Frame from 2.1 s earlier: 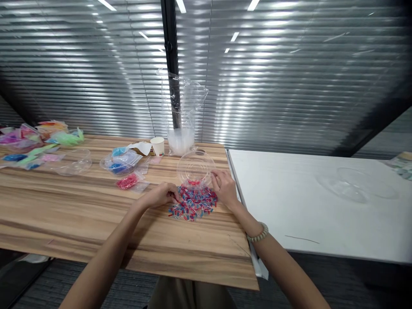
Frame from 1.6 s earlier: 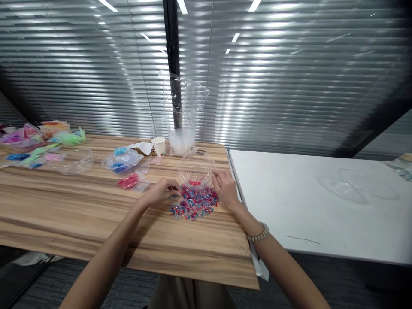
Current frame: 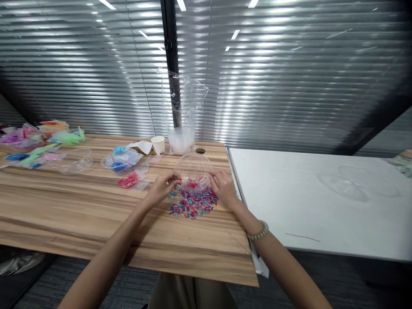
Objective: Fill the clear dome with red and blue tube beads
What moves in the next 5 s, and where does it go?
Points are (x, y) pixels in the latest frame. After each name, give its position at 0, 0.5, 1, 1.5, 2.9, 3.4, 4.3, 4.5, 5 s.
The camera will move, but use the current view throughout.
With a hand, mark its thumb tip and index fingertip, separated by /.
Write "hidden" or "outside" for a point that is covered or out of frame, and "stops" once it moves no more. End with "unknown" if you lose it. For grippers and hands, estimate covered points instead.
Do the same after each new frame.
left hand: (179, 181)/(180, 182) (179, 181)/(180, 183) (181, 181)/(180, 184) (181, 182)/(182, 183) (181, 180)/(180, 182) (182, 182)/(183, 184) (181, 191)/(178, 192) (175, 206)/(175, 205) (171, 211)/(174, 208)

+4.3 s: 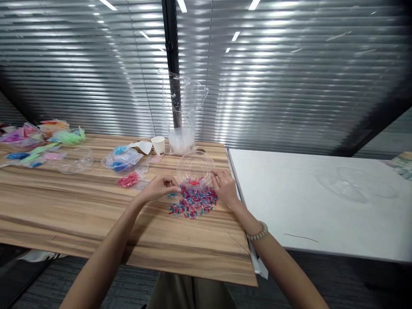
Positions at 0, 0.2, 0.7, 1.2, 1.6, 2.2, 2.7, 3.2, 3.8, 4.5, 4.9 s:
left hand: (181, 191)/(178, 192) (175, 206)/(175, 205) (171, 211)/(173, 208) (172, 210)/(173, 208) (176, 197)/(175, 199) (179, 193)/(179, 193) (180, 186)/(179, 186) (179, 183)/(177, 183) (180, 180)/(177, 181) stops

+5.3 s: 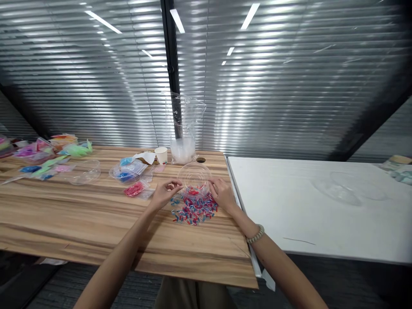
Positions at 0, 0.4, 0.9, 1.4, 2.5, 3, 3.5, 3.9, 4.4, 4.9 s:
left hand: (183, 187)/(182, 186) (185, 192)/(187, 193) (184, 209)/(183, 209) (181, 215)/(182, 212) (185, 208)/(185, 209) (185, 194)/(185, 195) (183, 193)/(189, 193) (186, 190)/(184, 194) (173, 223)/(176, 218) (173, 220)/(177, 221)

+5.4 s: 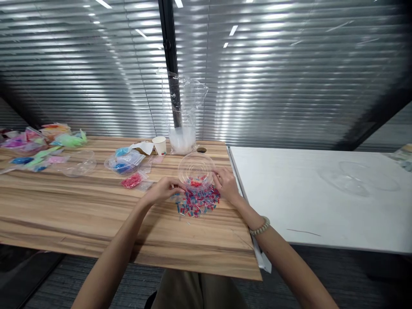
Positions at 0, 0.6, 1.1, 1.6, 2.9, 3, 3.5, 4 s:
left hand: (184, 190)/(187, 192) (182, 180)/(186, 180) (186, 203)/(185, 201) (182, 214)/(184, 211) (186, 206)/(185, 206) (186, 205)/(185, 205) (186, 201)/(184, 204) (184, 207)/(184, 202)

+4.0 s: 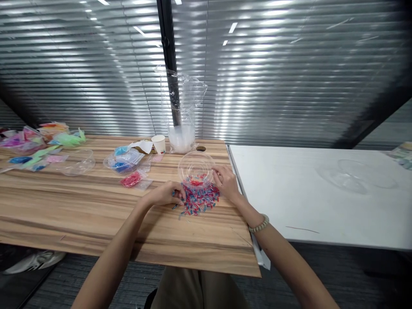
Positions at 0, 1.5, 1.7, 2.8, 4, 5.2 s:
left hand: (184, 206)/(184, 201) (186, 201)/(184, 200) (186, 197)/(184, 197) (188, 195)/(188, 195) (184, 207)/(186, 205) (186, 197)/(185, 198)

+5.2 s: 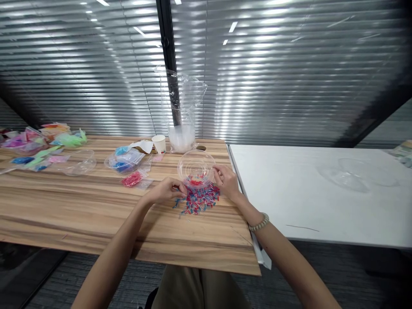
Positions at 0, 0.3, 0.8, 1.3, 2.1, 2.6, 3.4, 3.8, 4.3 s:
left hand: (186, 196)/(185, 198) (186, 197)/(185, 198) (185, 194)/(185, 195) (185, 193)/(185, 193) (185, 192)/(188, 193) (179, 178)/(182, 178) (189, 194)/(187, 194) (188, 214)/(192, 212) (188, 214)/(191, 215)

